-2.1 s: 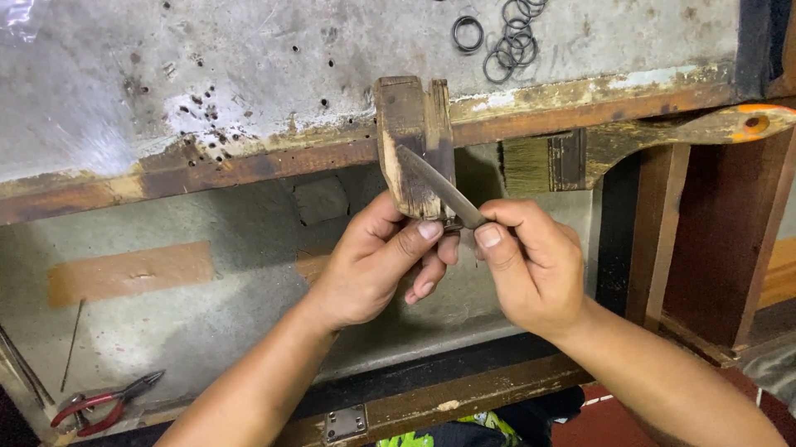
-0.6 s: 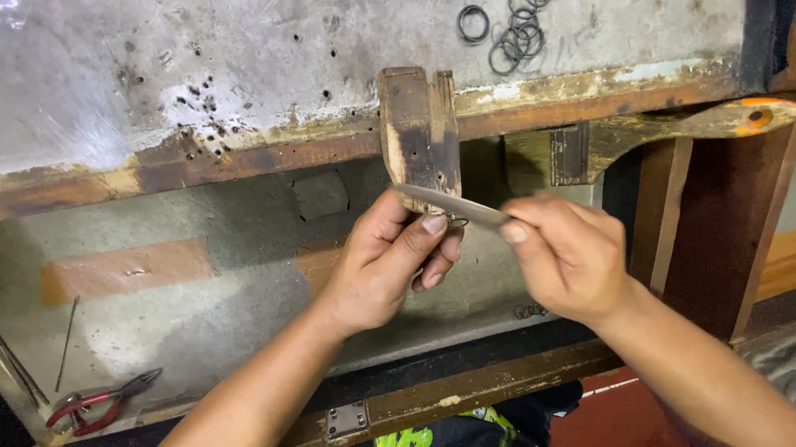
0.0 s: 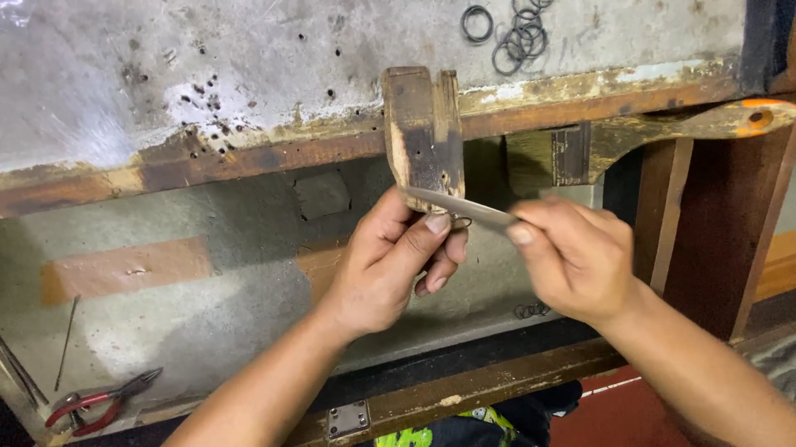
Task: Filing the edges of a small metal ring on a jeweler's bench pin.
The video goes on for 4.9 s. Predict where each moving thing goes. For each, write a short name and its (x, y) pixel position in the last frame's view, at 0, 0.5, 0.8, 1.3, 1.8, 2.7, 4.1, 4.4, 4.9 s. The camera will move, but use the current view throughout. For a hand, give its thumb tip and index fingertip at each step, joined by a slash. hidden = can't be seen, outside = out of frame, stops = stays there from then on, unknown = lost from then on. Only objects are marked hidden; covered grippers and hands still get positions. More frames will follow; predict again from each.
tapered metal hand file: (465, 209) (492, 218) (418, 199) (447, 201) (495, 218) (452, 200) (558, 310) (557, 313) (535, 263)
small dark metal ring: (460, 222) (460, 224) (459, 223) (461, 222) (460, 222) (457, 223) (515, 345) (511, 331) (502, 318)
left hand: (434, 221)/(462, 205) (435, 220)/(462, 207) (436, 223)/(460, 201) (436, 220)/(459, 207) (436, 222)/(458, 210) (433, 222)/(457, 209) (505, 363)/(508, 345) (499, 347)/(505, 326) (482, 303)/(502, 298)
right hand: (517, 222)/(506, 226) (537, 231)/(528, 236) (487, 210)/(477, 214) (508, 216)/(494, 218) (537, 232)/(531, 233) (508, 217)/(495, 217) (527, 335)/(523, 319) (524, 334)/(526, 321) (526, 296)/(511, 273)

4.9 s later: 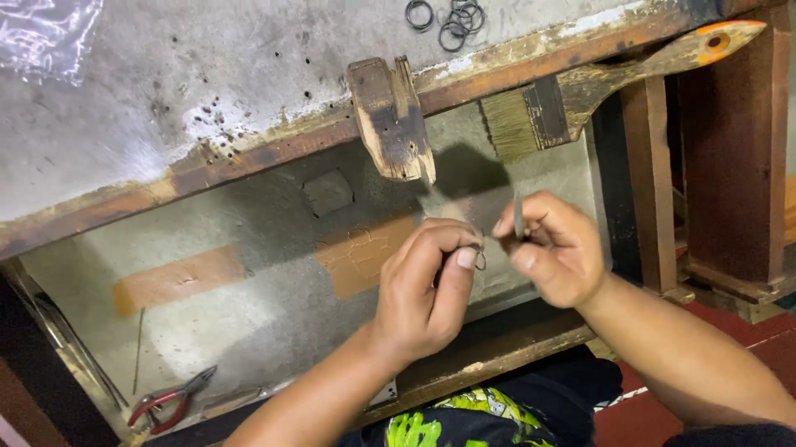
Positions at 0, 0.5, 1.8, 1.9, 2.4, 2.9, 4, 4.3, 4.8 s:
tapered metal hand file: (519, 215) (481, 205) (464, 164) (462, 166) (452, 167) (470, 160) (454, 183) (459, 188) (445, 189)
small dark metal ring: (480, 258) (452, 222) (432, 198) (432, 197) stops
left hand: (460, 247)/(479, 241) (437, 227)/(455, 228) (429, 199)/(443, 211) (428, 197)/(442, 209) (420, 193)/(441, 207) (422, 196)/(446, 205) (423, 195)/(444, 207) (424, 196)/(436, 213) (425, 192)/(436, 211)
right hand: (513, 246)/(501, 230) (496, 215)/(492, 203) (498, 195)/(492, 168) (496, 197)/(490, 172) (500, 198)/(484, 168) (512, 191)/(498, 160) (502, 209)/(483, 186) (511, 221)/(497, 189) (500, 221)/(487, 194)

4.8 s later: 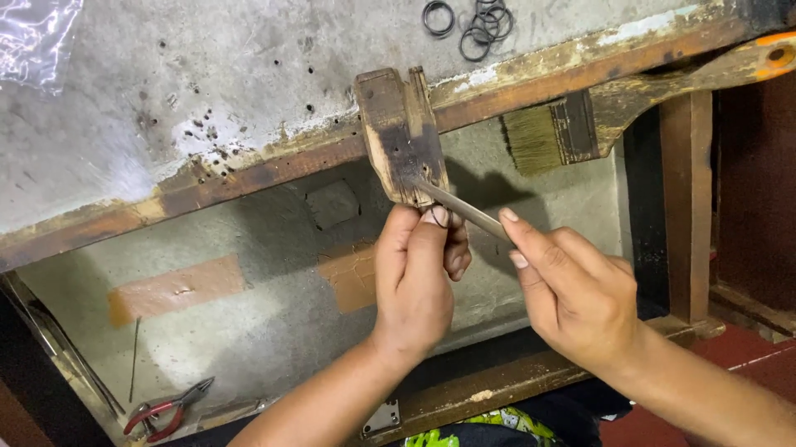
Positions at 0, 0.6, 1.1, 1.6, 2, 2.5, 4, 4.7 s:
tapered metal hand file: (463, 209) (476, 215) (496, 229) (496, 228) (498, 228) (483, 220) (487, 232) (459, 201)
left hand: (441, 213)/(452, 235) (452, 221)/(445, 249) (449, 218)/(434, 254) (447, 219)/(433, 249) (445, 217)/(435, 244) (444, 216)/(433, 250) stops
right hand: (522, 246)/(510, 217) (531, 258)/(519, 223) (556, 264)/(543, 238) (566, 259)/(546, 237) (554, 267)/(545, 241) (544, 255)/(530, 233) (528, 277)/(527, 249) (523, 248)/(511, 217)

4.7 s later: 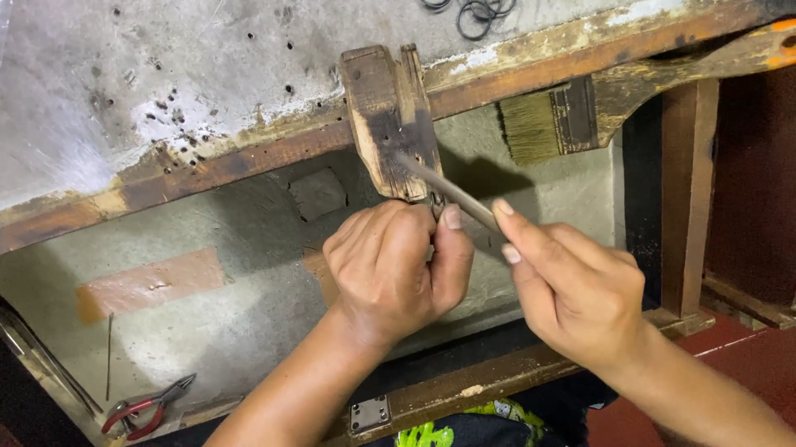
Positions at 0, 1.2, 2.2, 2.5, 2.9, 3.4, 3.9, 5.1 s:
tapered metal hand file: (450, 191) (434, 172) (474, 126) (501, 174) (522, 223) (503, 251) (480, 221) (506, 271)
small dark metal ring: (437, 204) (437, 202) (436, 213) (488, 253) (486, 295) (477, 299) (465, 269) (475, 289)
left hand: (446, 211)/(428, 248) (446, 211)/(424, 248) (443, 219)/(430, 257) (480, 266)/(481, 284) (487, 311)/(471, 332) (468, 295)/(468, 309) (455, 280)/(453, 265) (457, 298)/(459, 285)
right hand: (517, 241)/(505, 208) (504, 224)/(494, 194) (505, 213)/(502, 152) (497, 249)/(472, 234) (508, 303)/(496, 285) (496, 302)/(482, 286) (480, 279)/(476, 271) (487, 308)/(489, 282)

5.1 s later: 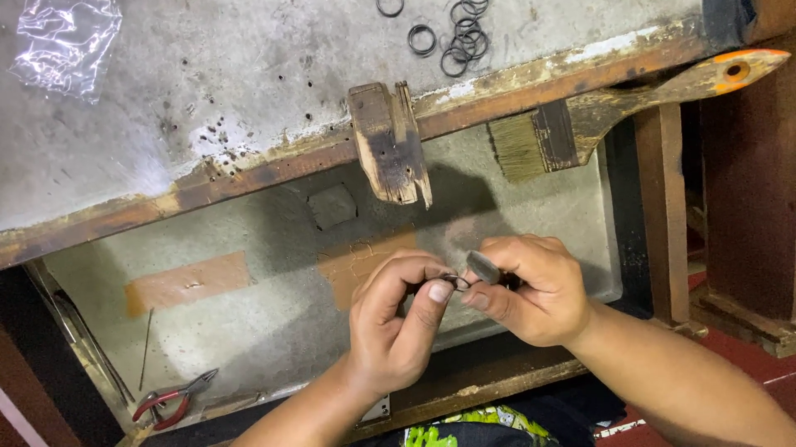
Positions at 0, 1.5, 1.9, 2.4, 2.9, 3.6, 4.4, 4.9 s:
tapered metal hand file: (485, 268) (454, 204) (433, 158) (431, 135) (430, 147) (422, 180) (453, 187) (421, 181)
small dark metal ring: (456, 282) (433, 217) (435, 215) (435, 212) stops
left hand: (438, 286)/(443, 278) (420, 222)/(413, 247) (422, 220)/(415, 248) (422, 220)/(410, 244) (420, 216)/(408, 246) (421, 215)/(407, 247) (423, 215)/(400, 243) (423, 213)/(405, 240)
right hand: (467, 299)/(472, 279) (502, 264)/(494, 230) (466, 236)/(461, 212) (450, 220)/(448, 225) (473, 222)/(452, 211) (473, 239)/(466, 233) (501, 243)/(490, 213) (474, 240)/(466, 219)

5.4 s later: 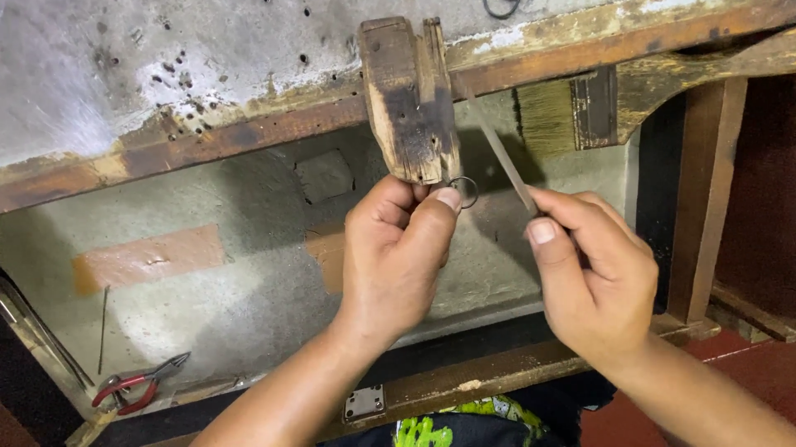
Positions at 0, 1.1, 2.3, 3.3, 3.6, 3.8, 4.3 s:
tapered metal hand file: (504, 159) (445, 144) (484, 174) (518, 213) (465, 163) (447, 155) (513, 198)
right hand: (541, 224)/(531, 193) (493, 221)/(500, 204) (524, 242)/(532, 223) (543, 270)/(547, 251) (513, 229)/(516, 210) (502, 221)/(508, 202) (546, 254)/(551, 237)

